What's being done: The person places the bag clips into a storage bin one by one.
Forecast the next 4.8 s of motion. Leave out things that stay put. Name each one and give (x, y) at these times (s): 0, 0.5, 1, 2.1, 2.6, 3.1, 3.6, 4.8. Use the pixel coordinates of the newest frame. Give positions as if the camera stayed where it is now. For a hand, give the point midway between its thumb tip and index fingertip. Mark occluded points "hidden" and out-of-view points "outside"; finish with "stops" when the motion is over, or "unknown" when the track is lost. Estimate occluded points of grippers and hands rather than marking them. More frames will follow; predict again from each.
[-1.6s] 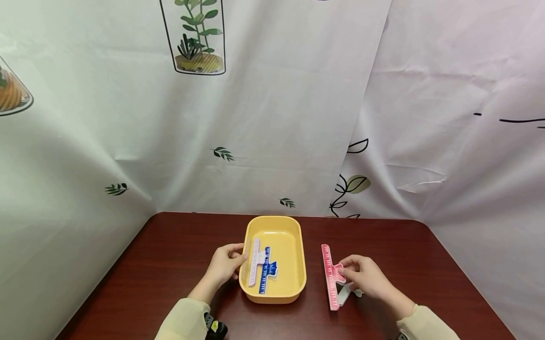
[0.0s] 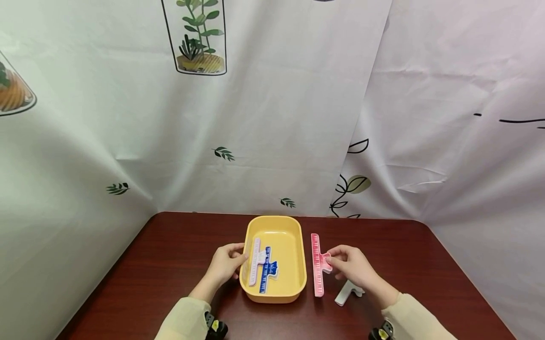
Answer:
red piano-key bag clip: (318, 264) (314, 259) (308, 256) (297, 254) (292, 254) (287, 258) (282, 259) (278, 264)
right hand: (324, 261) (319, 257) (312, 254) (298, 250) (292, 251) (286, 254) (282, 256) (277, 260)

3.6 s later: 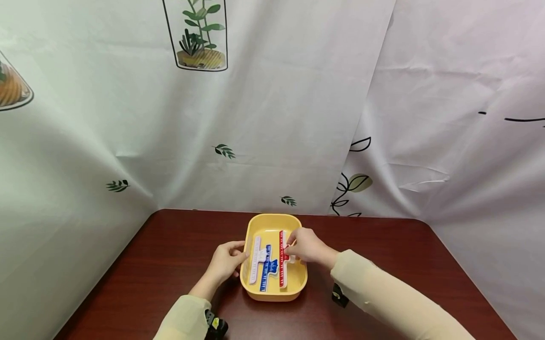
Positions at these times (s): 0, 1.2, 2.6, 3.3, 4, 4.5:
right hand: (283, 255) (278, 258) (280, 249) (284, 248) (293, 248) (303, 249)

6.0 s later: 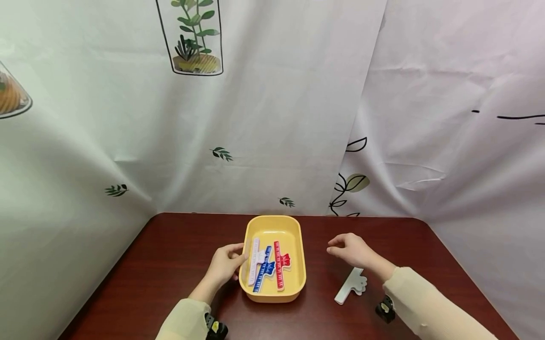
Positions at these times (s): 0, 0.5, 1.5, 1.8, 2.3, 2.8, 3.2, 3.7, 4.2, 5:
white and gray piano-key bag clip: (351, 284) (351, 284) (351, 284) (351, 284) (349, 282) (347, 281) (345, 281) (344, 280) (339, 279) (344, 279)
right hand: (326, 252) (332, 259) (344, 273) (350, 279) (357, 291) (359, 293) (355, 291) (352, 294) (341, 284) (338, 278)

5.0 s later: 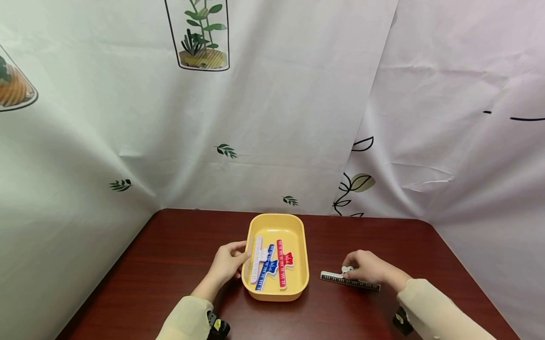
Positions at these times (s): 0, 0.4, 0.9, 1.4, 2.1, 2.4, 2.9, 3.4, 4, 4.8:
white and gray piano-key bag clip: (349, 280) (349, 279) (346, 275) (342, 274) (338, 271) (338, 267) (332, 263) (327, 259) (319, 257) (312, 256)
right hand: (341, 279) (343, 275) (341, 270) (337, 267) (336, 262) (335, 259) (330, 255) (328, 252) (320, 252) (313, 251)

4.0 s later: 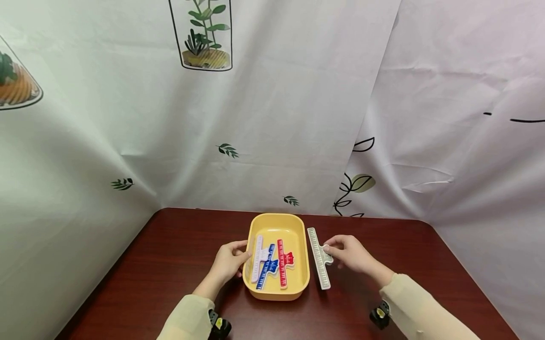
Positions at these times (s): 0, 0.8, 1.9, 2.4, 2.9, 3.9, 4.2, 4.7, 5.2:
white and gray piano-key bag clip: (320, 257) (313, 256) (301, 255) (294, 254) (288, 255) (278, 257) (276, 260) stops
right hand: (320, 251) (314, 251) (303, 250) (297, 250) (289, 250) (279, 254) (278, 257) stops

